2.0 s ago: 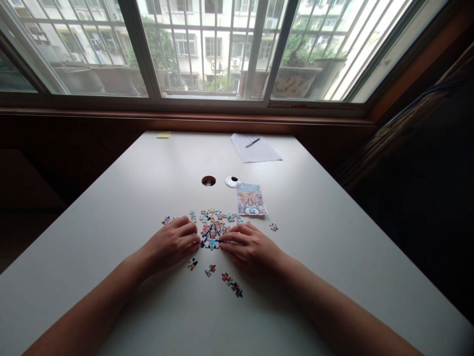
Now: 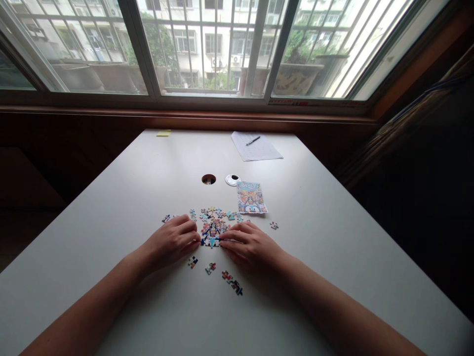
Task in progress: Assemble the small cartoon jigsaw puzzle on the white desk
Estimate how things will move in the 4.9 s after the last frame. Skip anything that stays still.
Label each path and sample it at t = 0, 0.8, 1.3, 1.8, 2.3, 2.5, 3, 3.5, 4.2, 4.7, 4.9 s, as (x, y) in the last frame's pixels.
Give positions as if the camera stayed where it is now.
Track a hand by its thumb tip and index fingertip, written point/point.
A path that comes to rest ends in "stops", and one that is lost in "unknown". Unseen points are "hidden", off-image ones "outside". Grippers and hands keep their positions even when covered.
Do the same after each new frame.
right hand: (230, 252)/(220, 247) (233, 240)/(225, 237) (229, 248)/(219, 244) (228, 250)/(217, 244) (228, 250)/(217, 244) (228, 251)/(218, 244) (229, 249)/(222, 246) stops

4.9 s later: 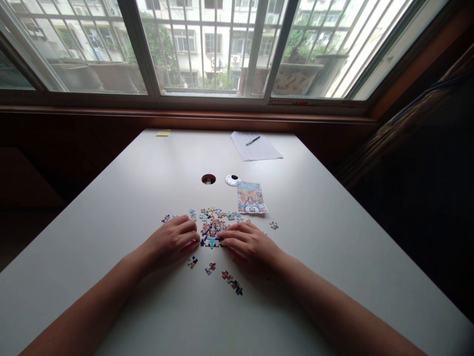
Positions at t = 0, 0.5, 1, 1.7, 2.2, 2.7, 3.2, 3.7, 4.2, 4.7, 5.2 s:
left hand: (198, 241)/(197, 244) (198, 241)/(198, 243) (198, 241)/(198, 244) (198, 241)/(197, 244) (192, 233)/(194, 234) (179, 218)/(185, 219) (178, 218)/(181, 227) (176, 221)/(179, 232) (177, 223)/(183, 230) (191, 235)/(194, 237) (196, 240)/(198, 241)
right hand: (229, 249)/(222, 246) (229, 249)/(221, 247) (229, 250)/(222, 247) (228, 249)/(222, 247) (242, 227)/(235, 227) (238, 254)/(230, 256) (236, 282)/(230, 280) (235, 284)/(230, 284) (232, 265)/(223, 264) (238, 249)/(228, 248) (235, 250)/(223, 249)

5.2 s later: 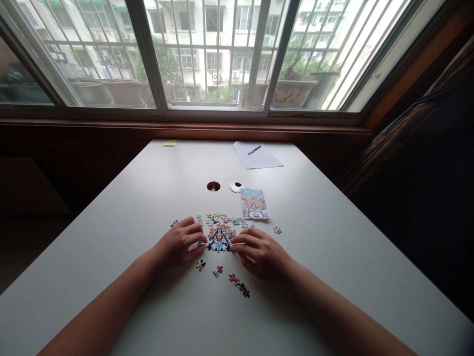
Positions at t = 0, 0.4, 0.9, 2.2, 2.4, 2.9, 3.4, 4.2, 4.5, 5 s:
black puzzle piece: (181, 252) (181, 252) (181, 252) (181, 252) (181, 252) (182, 252) (190, 252) (202, 257) stops
left hand: (204, 245)/(206, 245) (206, 246)/(207, 246) (206, 246)/(207, 247) (158, 224)/(159, 225) (161, 230)/(163, 229) (179, 252)/(184, 249) (187, 251)/(193, 251) (198, 256)/(207, 258) (199, 256)/(207, 258) (183, 222)/(189, 221)
right hand: (241, 253)/(230, 252) (236, 257)/(224, 251) (233, 261)/(221, 252) (259, 233)/(247, 229) (273, 222)/(263, 217) (288, 216)/(278, 211) (284, 219)/(275, 214) (282, 222)/(271, 219) (282, 222)/(273, 219) (277, 227)/(269, 225)

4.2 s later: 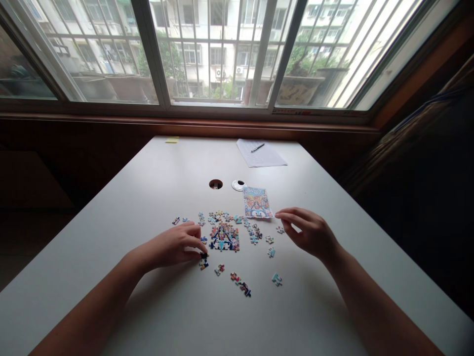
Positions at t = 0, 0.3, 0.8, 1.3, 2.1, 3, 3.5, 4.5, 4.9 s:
left hand: (199, 254)/(208, 256) (201, 254)/(209, 256) (184, 220)/(190, 219) (182, 210)/(187, 210) (184, 211)/(189, 210) (182, 212)/(188, 210) stops
right hand: (285, 222)/(275, 218) (286, 222)/(276, 219) (281, 227)/(272, 225) (238, 280)/(225, 271) (244, 277)/(236, 276) (291, 233)/(282, 233) (278, 254)/(271, 250) (272, 254)/(265, 248) (278, 281)/(264, 255)

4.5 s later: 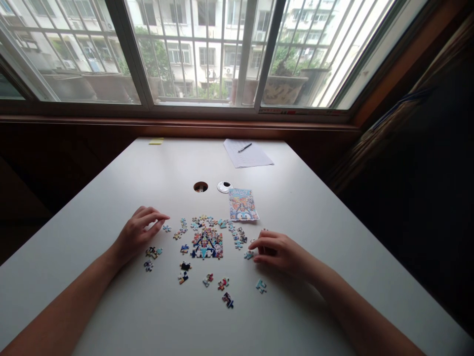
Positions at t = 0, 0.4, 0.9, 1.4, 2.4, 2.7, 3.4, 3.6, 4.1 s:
dark blue and red puzzle piece: (228, 301) (228, 301) (228, 301) (228, 301) (228, 301) (228, 301) (235, 282) (240, 268) (240, 260)
light turquoise puzzle piece: (261, 286) (258, 283) (244, 258) (243, 258) (243, 258) (243, 258) (243, 258) (243, 258) hidden
left hand: (164, 221)/(170, 219) (164, 222)/(170, 220) (164, 221)/(170, 220) (163, 220)/(169, 218) (162, 218)/(168, 216) (162, 219)/(168, 216) (162, 218)/(168, 216) (162, 218)/(168, 216) (154, 224)/(160, 216)
right hand: (255, 259)/(249, 252) (261, 288)/(248, 260) (246, 257)/(242, 252) (274, 222)/(268, 218) (260, 242)/(252, 240) (246, 283)/(233, 280) (246, 293)/(235, 290) (248, 273)/(236, 268) (249, 265)/(239, 261)

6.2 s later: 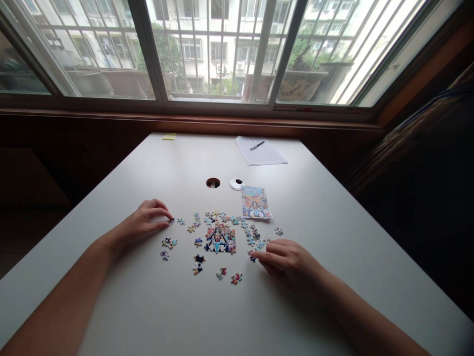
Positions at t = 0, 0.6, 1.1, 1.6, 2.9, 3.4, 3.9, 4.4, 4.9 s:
black puzzle piece: (199, 259) (199, 259) (199, 259) (203, 258) (217, 256) stops
left hand: (169, 225)/(172, 220) (169, 224)/(172, 220) (185, 241)/(188, 242) (197, 258)/(203, 258) (212, 256)/(216, 254) (205, 262)/(214, 260) (206, 262)/(214, 261) (208, 261)/(216, 260) (201, 255)/(209, 256)
right hand: (264, 261)/(252, 258) (264, 261)/(253, 258) (264, 260)/(252, 257) (264, 260)/(252, 257) (260, 264)/(249, 261) (247, 268)/(234, 260) (232, 269)/(220, 256) (230, 269)/(219, 256) (250, 246)/(240, 243)

